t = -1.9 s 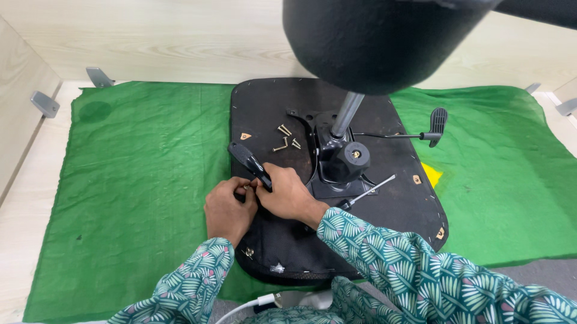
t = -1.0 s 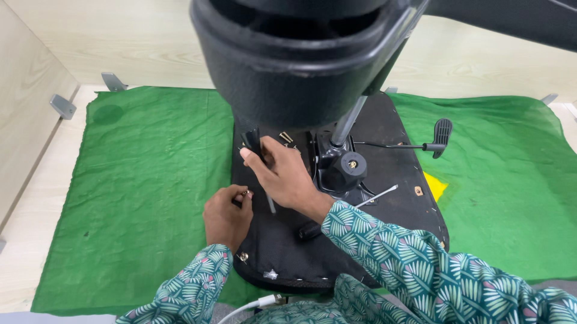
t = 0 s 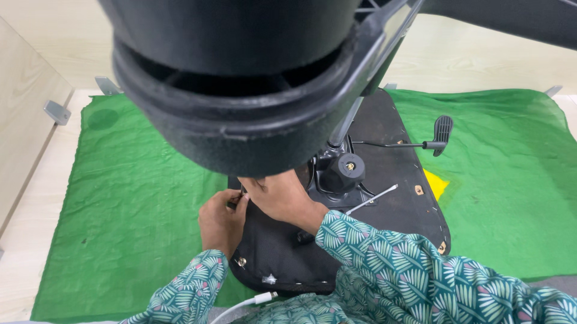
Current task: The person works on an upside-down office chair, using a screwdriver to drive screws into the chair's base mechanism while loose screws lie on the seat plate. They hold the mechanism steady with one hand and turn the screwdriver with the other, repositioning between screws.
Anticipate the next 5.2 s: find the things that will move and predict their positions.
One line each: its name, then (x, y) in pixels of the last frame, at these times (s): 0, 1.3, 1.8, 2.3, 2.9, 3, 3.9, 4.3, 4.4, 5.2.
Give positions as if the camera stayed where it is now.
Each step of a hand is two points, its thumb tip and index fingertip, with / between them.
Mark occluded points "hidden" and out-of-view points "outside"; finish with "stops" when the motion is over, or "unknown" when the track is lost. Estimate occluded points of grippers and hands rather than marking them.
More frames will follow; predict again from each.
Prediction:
short black-handled screwdriver: hidden (259, 148) (251, 180) (251, 179) (242, 149) (242, 149) (236, 163) (238, 166) (241, 163) (253, 182)
right hand: (238, 174)/(241, 173) (243, 143)/(245, 152) (249, 192)/(252, 190) (246, 194)/(254, 192) (223, 147)/(229, 144) (219, 151)/(234, 150) (227, 175)/(232, 165) (219, 178)/(241, 172) (221, 175)/(247, 171) (254, 191)/(257, 188)

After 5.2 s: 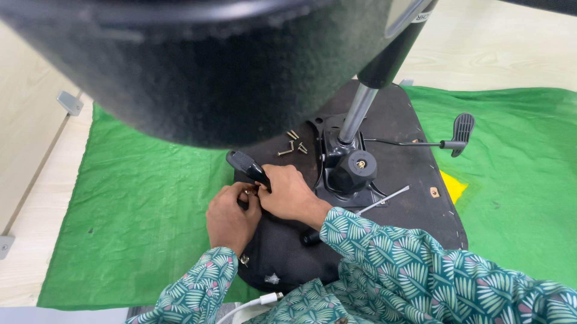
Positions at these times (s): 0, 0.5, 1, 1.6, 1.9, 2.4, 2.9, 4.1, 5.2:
short black-handled screwdriver: (261, 178) (263, 175) (250, 138) (252, 151) (249, 158) (243, 162) (246, 155) (340, 160) (337, 163)
small metal screw: (247, 192) (247, 192) (249, 191) (250, 191) hidden hidden hidden (316, 198) (321, 197)
left hand: (253, 195)/(252, 191) (251, 195)/(248, 196) (252, 192)/(248, 189) (256, 193)/(246, 190) (254, 194)/(246, 191) (253, 195)/(245, 194) (253, 195)/(245, 193) (314, 205)/(311, 194) (323, 199)/(318, 199)
right hand: (262, 188)/(265, 185) (254, 186)/(268, 187) (234, 138)/(248, 144) (236, 158)/(249, 154) (231, 166)/(245, 156) (228, 176)/(254, 165) (239, 171)/(242, 146) (329, 173)/(333, 158) (318, 177)/(334, 169)

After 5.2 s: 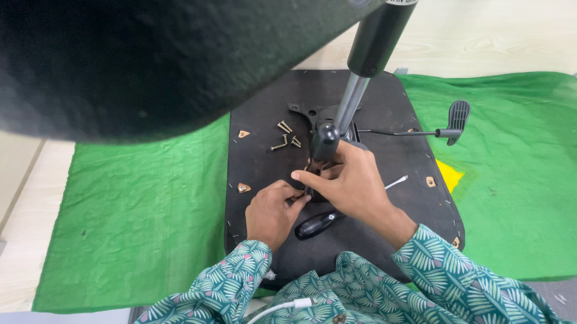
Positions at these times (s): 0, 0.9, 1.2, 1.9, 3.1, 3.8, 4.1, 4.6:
short black-handled screwdriver: (318, 161) (337, 156) (329, 163) (314, 161) (308, 186) (318, 158) (317, 160) (317, 165)
right hand: (298, 176)/(316, 168) (330, 166)/(339, 137) (318, 176)/(331, 149) (302, 177)/(307, 158) (309, 194)/(311, 191) (303, 160)/(307, 158) (301, 169)/(309, 161) (303, 172)/(311, 164)

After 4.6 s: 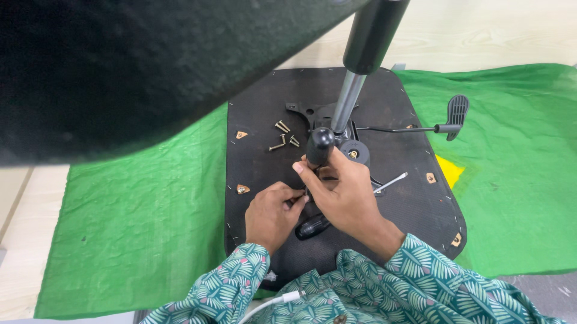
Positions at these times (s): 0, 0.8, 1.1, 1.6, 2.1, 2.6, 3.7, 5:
short black-handled screwdriver: (315, 163) (311, 169) (316, 158) (317, 165) (309, 182) (313, 179) (317, 160) (311, 167)
right hand: (300, 171)/(308, 162) (289, 174)/(310, 164) (306, 172)/(306, 154) (294, 171)/(314, 161) (304, 196)/(309, 189) (304, 188)/(310, 186) (302, 167)/(308, 158) (296, 178)/(309, 162)

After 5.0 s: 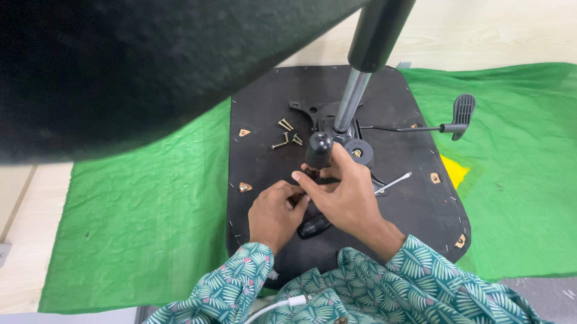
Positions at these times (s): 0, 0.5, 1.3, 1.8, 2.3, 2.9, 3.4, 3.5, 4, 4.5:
short black-handled screwdriver: (315, 166) (311, 156) (309, 181) (313, 194) (305, 201) (307, 204) (309, 204) (307, 204) (316, 208) (316, 208)
long flathead screwdriver with black handle: (351, 207) (351, 207) (351, 207) (351, 207) (351, 207) (356, 222) (356, 218) (351, 216) (328, 178) (324, 146)
left hand: (307, 199)/(303, 195) (307, 199)/(305, 194) (304, 199)/(304, 193) (303, 200)/(296, 198) (280, 209)/(287, 177) (281, 214)/(280, 196) (287, 213)/(282, 195) (288, 212)/(281, 196) (301, 202)/(293, 194) (308, 191)/(304, 194)
right hand: (299, 177)/(312, 160) (305, 173)/(307, 159) (304, 196)/(315, 195) (307, 210)/(324, 211) (311, 212)/(305, 194) (349, 245)/(322, 228) (346, 239)/(321, 221) (340, 237)/(316, 217) (311, 188)/(296, 156) (317, 147)/(326, 106)

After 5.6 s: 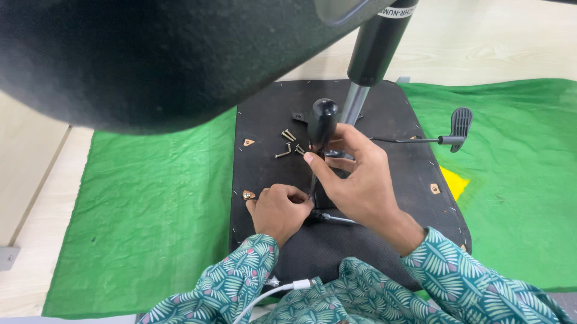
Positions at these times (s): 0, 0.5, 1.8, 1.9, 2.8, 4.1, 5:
long flathead screwdriver with black handle: (318, 150) (310, 158) (305, 171) (302, 172) (301, 169) (302, 160) (314, 163)
right hand: (311, 157)/(316, 135) (304, 164)/(305, 150) (314, 171)/(316, 145) (311, 175)/(314, 149) (308, 171)/(311, 150) (306, 158)/(318, 153) (311, 164)/(324, 152)

